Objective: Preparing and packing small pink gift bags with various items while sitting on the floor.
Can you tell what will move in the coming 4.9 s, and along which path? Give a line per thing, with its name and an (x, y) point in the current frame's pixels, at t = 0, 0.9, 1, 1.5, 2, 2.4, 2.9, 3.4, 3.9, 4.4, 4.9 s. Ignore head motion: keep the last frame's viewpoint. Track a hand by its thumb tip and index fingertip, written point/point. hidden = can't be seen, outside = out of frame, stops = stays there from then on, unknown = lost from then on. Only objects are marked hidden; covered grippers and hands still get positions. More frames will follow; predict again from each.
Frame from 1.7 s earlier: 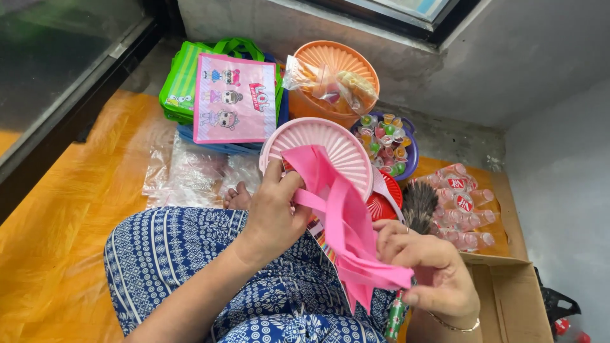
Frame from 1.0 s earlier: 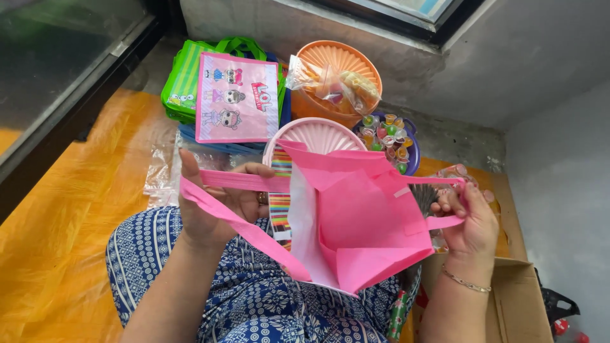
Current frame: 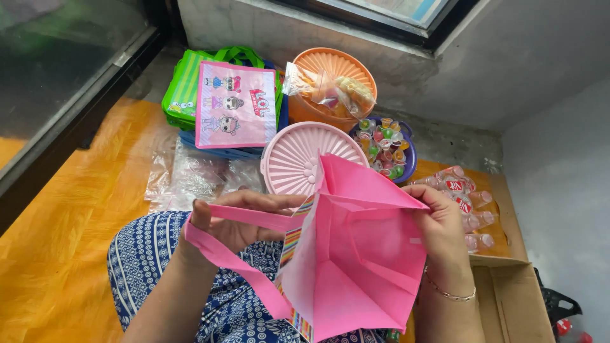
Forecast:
pink cartoon tote bag with striped trim: (353, 252) (340, 231) (345, 236) (317, 249) (334, 245) (341, 251) (334, 264) (316, 232) (310, 241) (293, 235) (302, 211)
left hand: (193, 205)/(280, 207) (352, 267)/(352, 200) (318, 232)/(341, 208) (290, 218)/(253, 228) (310, 273)/(327, 211) (348, 297)/(360, 261) (306, 262)/(321, 242) (296, 184)/(298, 212) (265, 162)/(312, 223) (218, 137)/(273, 174) (196, 130)/(243, 160)
right hand: (406, 210)/(395, 194) (366, 220)/(360, 225) (360, 228)/(359, 227) (391, 211)/(380, 208) (380, 238)/(368, 240) (382, 221)/(372, 219) (380, 209)/(365, 192) (394, 226)/(399, 216) (303, 263)/(299, 230) (328, 289)/(325, 289) (377, 289)/(375, 293)

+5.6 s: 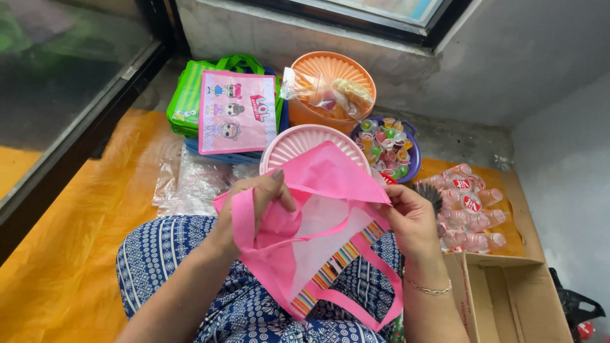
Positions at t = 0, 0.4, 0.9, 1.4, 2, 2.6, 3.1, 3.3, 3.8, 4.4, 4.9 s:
pink cartoon tote bag with striped trim: (310, 219) (324, 234) (309, 242) (301, 242) (320, 253) (333, 262) (303, 243) (301, 247) (312, 252) (331, 226) (337, 208)
left hand: (280, 167)/(295, 202) (274, 245)/(269, 244) (267, 192)/(235, 200) (241, 191)/(269, 145) (283, 188)/(273, 165) (324, 293)/(344, 232) (346, 271)/(308, 270) (347, 266)/(302, 257) (340, 243)/(325, 246) (328, 238)/(334, 209) (277, 208)/(291, 203)
right hand: (371, 204)/(375, 192) (399, 210)/(384, 199) (356, 239)/(362, 206) (353, 251)/(336, 248) (373, 260)/(377, 267) (358, 259)/(379, 268) (334, 266)/(335, 238) (336, 263)/(338, 257) (347, 249)/(342, 242) (362, 202)/(364, 199) (373, 173)/(376, 176)

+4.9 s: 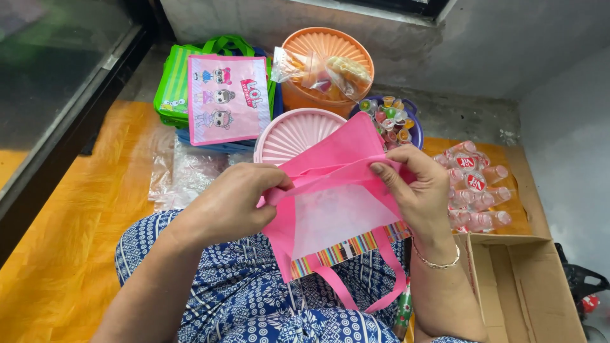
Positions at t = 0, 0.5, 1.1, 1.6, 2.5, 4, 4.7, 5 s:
pink cartoon tote bag with striped trim: (334, 200) (339, 170) (318, 160) (337, 194) (348, 172) (329, 140) (420, 106) (432, 145)
left hand: (270, 203)/(285, 196) (295, 166)/(304, 152) (278, 148)/(270, 116) (268, 163)/(281, 142) (280, 185)/(304, 146) (277, 144)/(281, 108) (373, 213)/(380, 205) (359, 221)/(363, 221)
right hand: (371, 163)/(374, 165) (301, 254)/(311, 193) (352, 218)/(353, 218) (360, 274)/(356, 253) (328, 194)/(343, 154) (314, 179)/(315, 120) (321, 144)/(335, 93) (317, 149)/(332, 104)

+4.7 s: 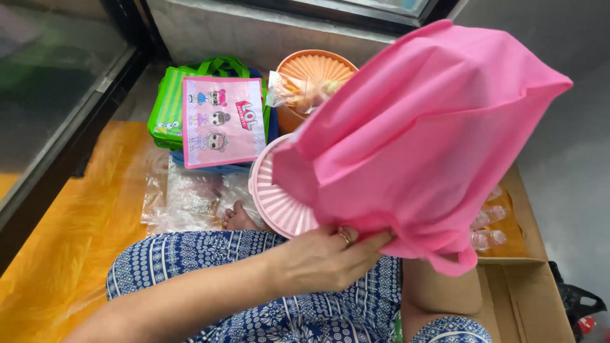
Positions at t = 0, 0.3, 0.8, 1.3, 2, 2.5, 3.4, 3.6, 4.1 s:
pink cartoon tote bag with striped trim: (419, 143) (432, 185) (347, 201) (304, 202) (329, 210) (316, 195) (317, 212) (313, 213) (317, 210)
left hand: (373, 258)/(380, 247) (359, 276)/(364, 272) (297, 236)/(321, 210) (253, 179)/(278, 152) (249, 159)/(275, 149) (265, 155)/(285, 149) (291, 165)/(313, 172) (294, 163)/(314, 164) (289, 149)/(293, 143)
right hand: (319, 174)/(333, 121) (316, 177)/(330, 132) (322, 207)/(339, 168) (330, 203)/(348, 167) (388, 139)/(377, 136) (363, 143)/(374, 107) (327, 189)/(311, 144) (307, 183)/(323, 117) (323, 207)/(342, 142)

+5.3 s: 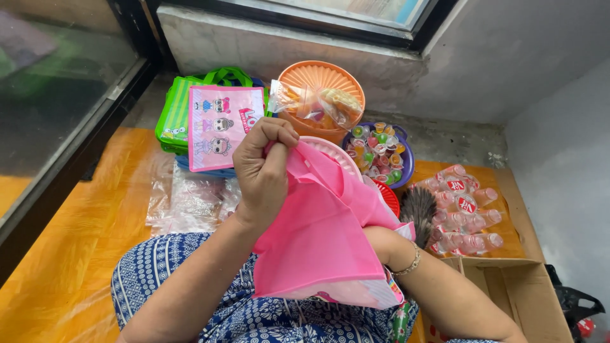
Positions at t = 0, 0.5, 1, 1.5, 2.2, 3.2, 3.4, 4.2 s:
pink cartoon tote bag with striped trim: (324, 229) (327, 220) (330, 201) (323, 188) (319, 178) (327, 165) (325, 165) (326, 173)
feather duster with green handle: (417, 229) (417, 229) (417, 229) (417, 229) (417, 229) (417, 229) (414, 256) (427, 244)
left hand: (284, 136)/(294, 149) (257, 136)/(269, 144) (239, 184)/(243, 176) (289, 205)/(299, 195) (288, 191)/(262, 170) (323, 185)/(314, 182) (319, 180)/(314, 184) (321, 152)/(327, 144)
right hand: (330, 243)/(333, 248) (389, 214)/(393, 222) (383, 259)/(388, 263) (375, 264)/(380, 255) (379, 185)/(366, 164) (394, 252)/(410, 232) (377, 277)/(409, 256) (450, 313)/(451, 301)

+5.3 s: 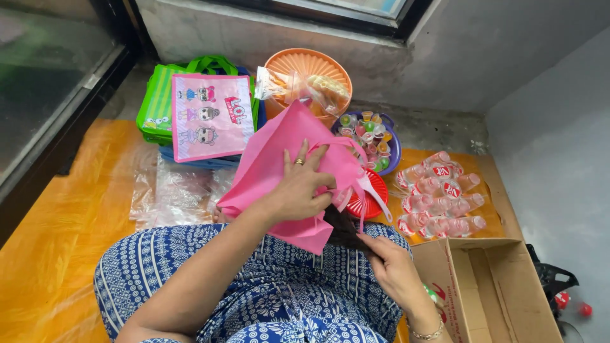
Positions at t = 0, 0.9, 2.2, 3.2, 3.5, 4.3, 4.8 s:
pink cartoon tote bag with striped trim: (291, 176) (288, 139) (275, 187) (299, 219) (293, 214) (295, 222) (293, 216)
feather duster with green handle: (355, 238) (362, 229) (387, 236) (368, 260) stops
left hand: (331, 198)/(331, 201) (340, 200)/(348, 199) (258, 108)/(260, 105) (241, 160)/(256, 159) (233, 161)/(234, 157) (236, 161)/(242, 135) (215, 133)/(204, 115)
right hand: (375, 254)/(360, 232) (361, 246)/(359, 229) (388, 246)/(392, 241) (384, 178)/(381, 171) (375, 185)/(372, 187) (362, 195)/(360, 196) (354, 189)/(353, 190)

